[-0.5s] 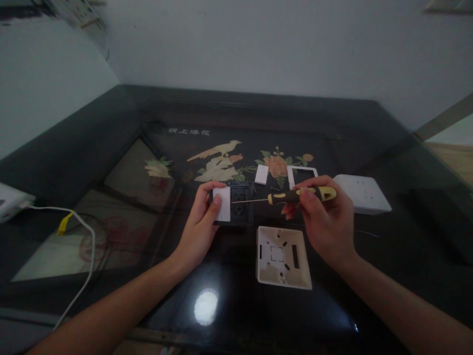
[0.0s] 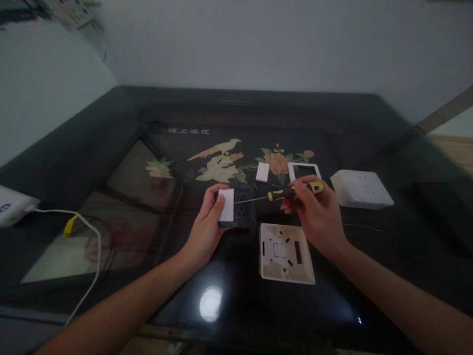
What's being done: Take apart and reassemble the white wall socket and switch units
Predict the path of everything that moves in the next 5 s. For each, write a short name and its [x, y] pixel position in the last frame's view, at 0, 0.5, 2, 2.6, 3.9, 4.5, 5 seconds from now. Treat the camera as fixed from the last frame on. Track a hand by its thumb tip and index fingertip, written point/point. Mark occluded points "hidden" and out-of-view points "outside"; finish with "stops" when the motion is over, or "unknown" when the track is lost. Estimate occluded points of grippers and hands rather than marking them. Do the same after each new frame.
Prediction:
yellow and black screwdriver: [285, 193] [291, 211] [284, 195] [278, 202] stops
black switch module: [237, 207] [237, 209] [231, 191] [249, 204] [302, 220] [313, 225] [290, 241]
white rocker cover: [226, 205] [225, 207] [219, 192] [237, 205] [238, 192] [243, 179] [244, 179]
left hand: [229, 196]/[226, 193] [228, 195]/[226, 191] [235, 203]/[216, 178] [250, 223]/[235, 189] [243, 202]/[239, 176] [246, 186]/[243, 163] [275, 273]/[278, 208]
right hand: [293, 185]/[295, 189] [289, 213]/[294, 207] [288, 197]/[289, 192] [280, 203]/[274, 195] [309, 239]/[316, 211] [321, 251]/[333, 223] [301, 267]/[307, 237]

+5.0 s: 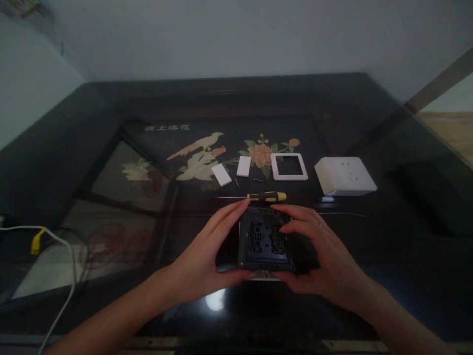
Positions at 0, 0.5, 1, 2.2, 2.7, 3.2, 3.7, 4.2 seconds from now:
black switch module: [265, 239] [266, 243] [268, 247] [265, 252] stops
left hand: [252, 272]/[250, 205] [255, 279]/[252, 208] [255, 281]/[251, 210] [251, 276]/[261, 222] [251, 276]/[265, 228] [254, 278]/[262, 223] [234, 221]/[245, 221] [236, 226]/[248, 227]
right hand: [278, 263]/[280, 234] [279, 277]/[280, 232] [286, 279]/[282, 235] [285, 280]/[269, 239] [286, 277]/[273, 236] [289, 269]/[283, 221] [298, 221]/[290, 216] [257, 179]/[255, 174]

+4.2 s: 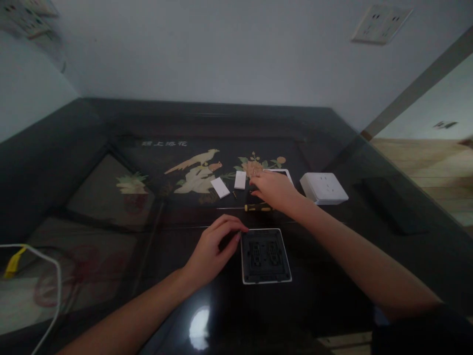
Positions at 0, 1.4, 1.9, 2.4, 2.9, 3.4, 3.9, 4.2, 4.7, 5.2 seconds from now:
small metal screw: hidden [288, 232] [278, 243] [276, 248] [277, 250] [277, 248] [277, 250] stops
left hand: [237, 233]/[248, 233] [258, 281]/[260, 227] [259, 281]/[261, 230] stops
right hand: [252, 191]/[250, 187] [288, 235]/[287, 231] [283, 244]/[279, 246] [284, 249]/[278, 252] [284, 251]/[279, 255] [289, 247]/[278, 252] [286, 250]/[279, 255] stops

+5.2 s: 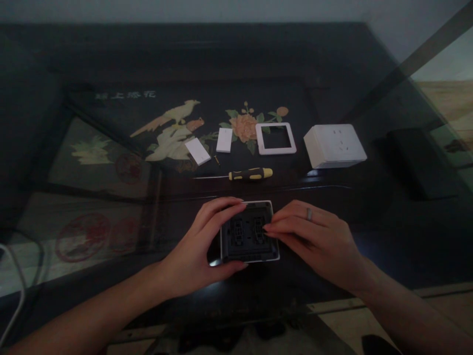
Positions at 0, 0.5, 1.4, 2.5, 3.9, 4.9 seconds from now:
yellow and black screwdriver: [240, 176] [240, 176] [240, 176] [240, 176] [381, 202] [331, 234]
right hand: [272, 229]/[266, 235] [272, 232]/[265, 237] [272, 230]/[267, 234] [274, 221]/[269, 225] [396, 185]/[384, 174] [308, 239]/[299, 222]

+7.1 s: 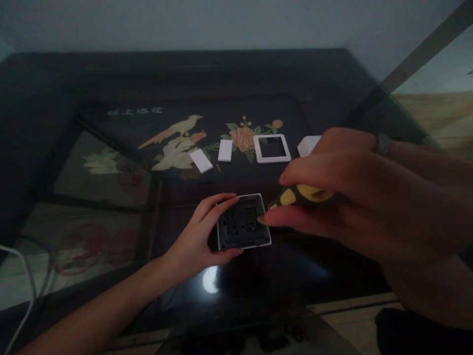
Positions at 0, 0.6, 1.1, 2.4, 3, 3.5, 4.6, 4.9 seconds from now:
yellow and black screwdriver: [293, 197] [291, 190] [285, 195] hidden [298, 184] [299, 182] [295, 190] [297, 192]
right hand: [266, 203]/[299, 187] [271, 194]/[282, 176] [293, 184]/[265, 188] unknown

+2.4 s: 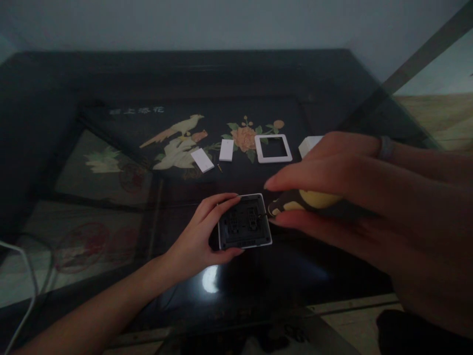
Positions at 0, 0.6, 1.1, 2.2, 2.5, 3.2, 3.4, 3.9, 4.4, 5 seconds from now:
yellow and black screwdriver: hidden [301, 184] [301, 182] [298, 189] [299, 192] [302, 197] [296, 187] [308, 182] [350, 151] [299, 188]
left hand: [239, 246]/[240, 201] [237, 244]/[241, 200] [238, 243]/[240, 200] [238, 242]/[240, 201] [239, 242]/[240, 202] [238, 243]/[240, 200] [239, 242]/[241, 201] [237, 241]/[241, 203] [253, 245]/[259, 199] [249, 229]/[258, 202]

